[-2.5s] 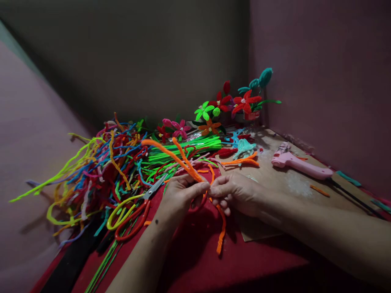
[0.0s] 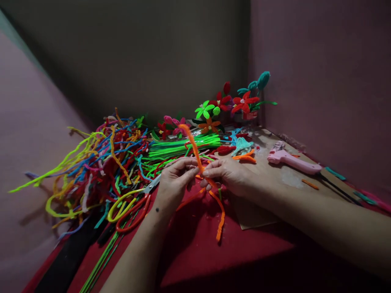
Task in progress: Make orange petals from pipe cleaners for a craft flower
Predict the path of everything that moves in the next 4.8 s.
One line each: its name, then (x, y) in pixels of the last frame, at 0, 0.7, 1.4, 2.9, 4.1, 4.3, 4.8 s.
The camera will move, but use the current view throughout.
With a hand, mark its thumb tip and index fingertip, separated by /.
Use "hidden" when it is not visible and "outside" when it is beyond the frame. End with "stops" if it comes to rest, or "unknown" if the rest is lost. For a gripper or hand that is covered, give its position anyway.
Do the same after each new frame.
orange pipe cleaner petal: (201, 170) (207, 178) (207, 181) (206, 179) (202, 178) (202, 181) (205, 178)
left hand: (200, 169)/(199, 166) (204, 176)/(203, 179) (205, 178)/(205, 185) (206, 179)/(202, 184) (203, 180)/(200, 188) (202, 179)/(199, 188) (205, 175)/(204, 181)
right hand: (202, 174)/(205, 177) (209, 184)/(213, 186) (209, 185)/(213, 189) (211, 182)/(211, 190) (206, 181)/(199, 175) (205, 182)/(205, 186) (208, 177)/(209, 186)

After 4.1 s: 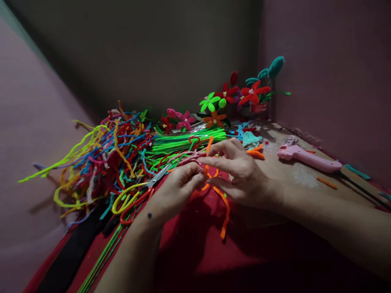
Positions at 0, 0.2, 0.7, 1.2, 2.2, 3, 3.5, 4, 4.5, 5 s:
left hand: (207, 175)/(204, 183) (206, 173)/(203, 183) (210, 170)/(208, 176) (210, 167)/(207, 172) (207, 166)/(203, 171) stops
right hand: (210, 176)/(203, 170) (210, 177)/(209, 182) (213, 172)/(214, 181) (210, 171)/(210, 178) (208, 176)/(213, 185) (213, 176)/(212, 185) (207, 172)/(205, 183) (209, 179)/(209, 182) (207, 180)/(213, 187) (209, 178)/(212, 185)

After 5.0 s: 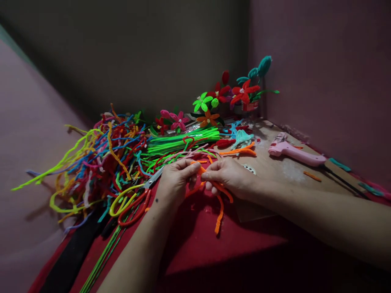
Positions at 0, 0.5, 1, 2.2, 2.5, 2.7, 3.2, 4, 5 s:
orange pipe cleaner petal: (202, 171) (203, 169) (211, 156) (211, 158) (213, 156) (212, 156) (207, 159) (209, 165) (210, 169)
left hand: (201, 164)/(199, 170) (205, 165)/(202, 173) (212, 166)/(214, 175) (206, 166)/(210, 172) (208, 176)/(216, 174) (208, 176)/(218, 173) (182, 157)/(188, 149) (204, 177)/(207, 181) (208, 179)/(209, 173)
right hand: (202, 177)/(206, 184) (202, 179)/(209, 183) (206, 160)/(211, 163) (209, 157)/(211, 155) (210, 155)/(215, 153) (210, 157)/(213, 155) (205, 162)/(210, 163) (206, 167)/(210, 171) (208, 168)/(213, 171)

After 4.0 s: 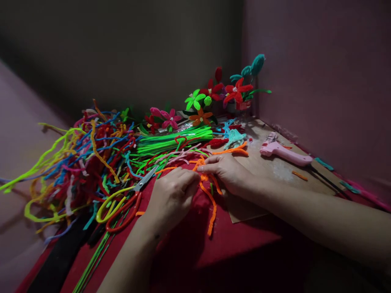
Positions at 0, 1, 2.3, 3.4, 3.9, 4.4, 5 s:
left hand: (196, 181)/(200, 184) (201, 182)/(201, 176) (209, 178)/(202, 172) (210, 173)/(205, 171) (203, 170)/(202, 177) (202, 170)/(202, 177) (197, 171)/(194, 175)
right hand: (199, 171)/(203, 174) (200, 171)/(205, 175) (201, 162)/(200, 160) (201, 162)/(203, 163) (200, 159)/(204, 163) (201, 160)/(205, 160) (197, 175)/(204, 177)

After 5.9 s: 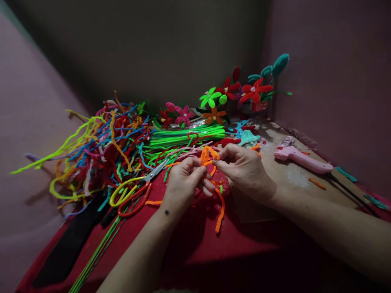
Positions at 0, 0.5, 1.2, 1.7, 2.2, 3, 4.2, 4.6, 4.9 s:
orange pipe cleaner petal: (206, 158) (208, 160) (210, 160) (216, 166) (217, 170) (218, 169) (214, 168) (210, 168) (211, 170)
left hand: (211, 168)/(205, 169) (212, 169)/(207, 168) (216, 167)/(210, 167) (217, 173)/(215, 174) (202, 175)/(205, 180) (217, 174)/(216, 177) (218, 173)/(209, 183) (212, 176)/(209, 183) (214, 177)/(206, 185)
right hand: (217, 161)/(219, 164) (212, 165)/(212, 171) (212, 164)/(215, 164) (213, 157)/(215, 161) (214, 156)/(219, 159) (212, 159)/(216, 163) (214, 157)/(221, 164) (212, 160)/(213, 163) (212, 158)/(214, 164)

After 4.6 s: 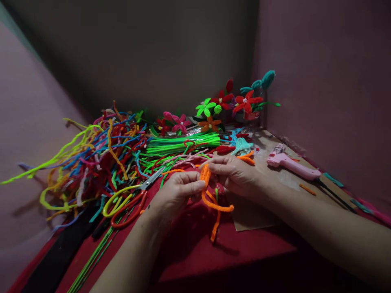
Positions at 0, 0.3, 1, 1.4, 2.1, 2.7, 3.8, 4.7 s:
orange pipe cleaner petal: (205, 176) (206, 178) (203, 172) (205, 171) (204, 172) (206, 175) (206, 175) (203, 167)
left hand: (207, 184)/(204, 191) (209, 184)/(202, 192) (208, 181)/(205, 189) (208, 180)/(205, 187) (208, 181)/(204, 188) (209, 182)/(205, 189) (207, 182)/(204, 191) (202, 175)/(201, 177)
right hand: (207, 168)/(208, 171) (206, 166)/(209, 172) (205, 180)/(206, 178) (207, 181)/(205, 176) (208, 172)/(207, 166) (206, 173)/(208, 167) (203, 172)/(208, 180) (202, 176)/(209, 181)

